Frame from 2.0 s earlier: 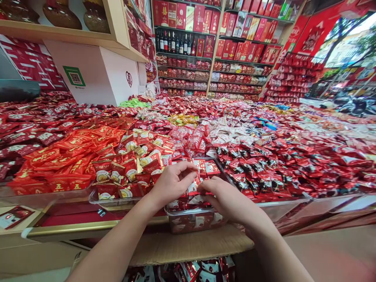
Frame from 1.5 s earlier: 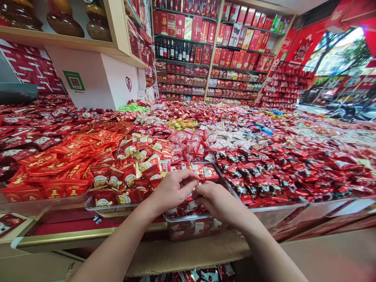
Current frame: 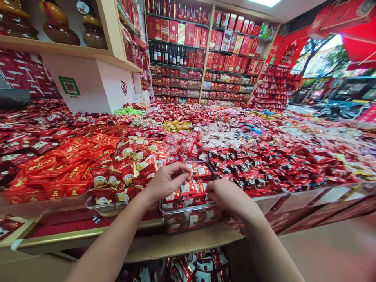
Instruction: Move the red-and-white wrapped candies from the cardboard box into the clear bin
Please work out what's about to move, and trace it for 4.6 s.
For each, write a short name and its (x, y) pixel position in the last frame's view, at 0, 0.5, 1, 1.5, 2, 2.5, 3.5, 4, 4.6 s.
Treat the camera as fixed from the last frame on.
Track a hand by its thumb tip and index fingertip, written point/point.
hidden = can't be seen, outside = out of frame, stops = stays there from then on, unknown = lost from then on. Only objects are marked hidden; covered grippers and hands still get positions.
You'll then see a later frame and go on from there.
left hand: (189, 174)/(192, 173) (164, 204)/(167, 199) (164, 218)/(164, 204) (164, 216)/(169, 200) (171, 211)/(177, 203) (175, 211)/(180, 206) (144, 227)/(148, 223) (142, 229)/(145, 226) (145, 233)/(149, 227)
right hand: (211, 192)/(209, 196) (202, 198)/(202, 204) (209, 197)/(208, 202) (204, 195)/(197, 200) (200, 193)/(194, 196) (212, 197)/(208, 200) (206, 201)/(202, 203) (198, 187)/(197, 189) (186, 192)/(186, 176)

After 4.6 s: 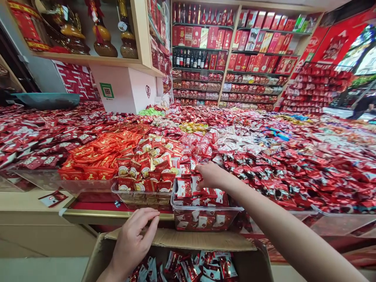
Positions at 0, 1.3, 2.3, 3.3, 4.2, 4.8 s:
right hand: (198, 191)/(198, 175) (233, 198)/(226, 202) (235, 195)/(230, 199) (204, 198)/(202, 198) (211, 204)/(209, 208) (201, 201)/(202, 202)

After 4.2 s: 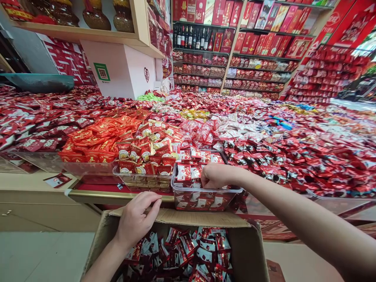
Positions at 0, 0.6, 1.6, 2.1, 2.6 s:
left hand: (159, 202)/(162, 200) (159, 203)/(162, 200) (156, 210)/(161, 205) (199, 264)/(207, 250) (201, 265)/(200, 265)
right hand: (208, 186)/(206, 190) (200, 184)/(200, 184) (205, 215)/(201, 222) (213, 258)/(204, 251) (214, 255)/(206, 247)

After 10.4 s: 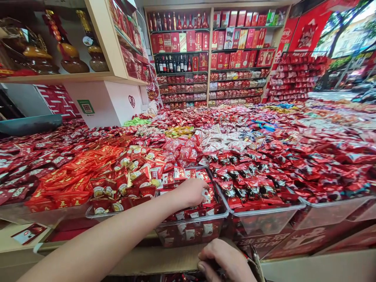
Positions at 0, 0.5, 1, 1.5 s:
left hand: (204, 200)/(209, 189) (169, 206)/(176, 209) (175, 183)/(178, 182) (178, 163)/(176, 166)

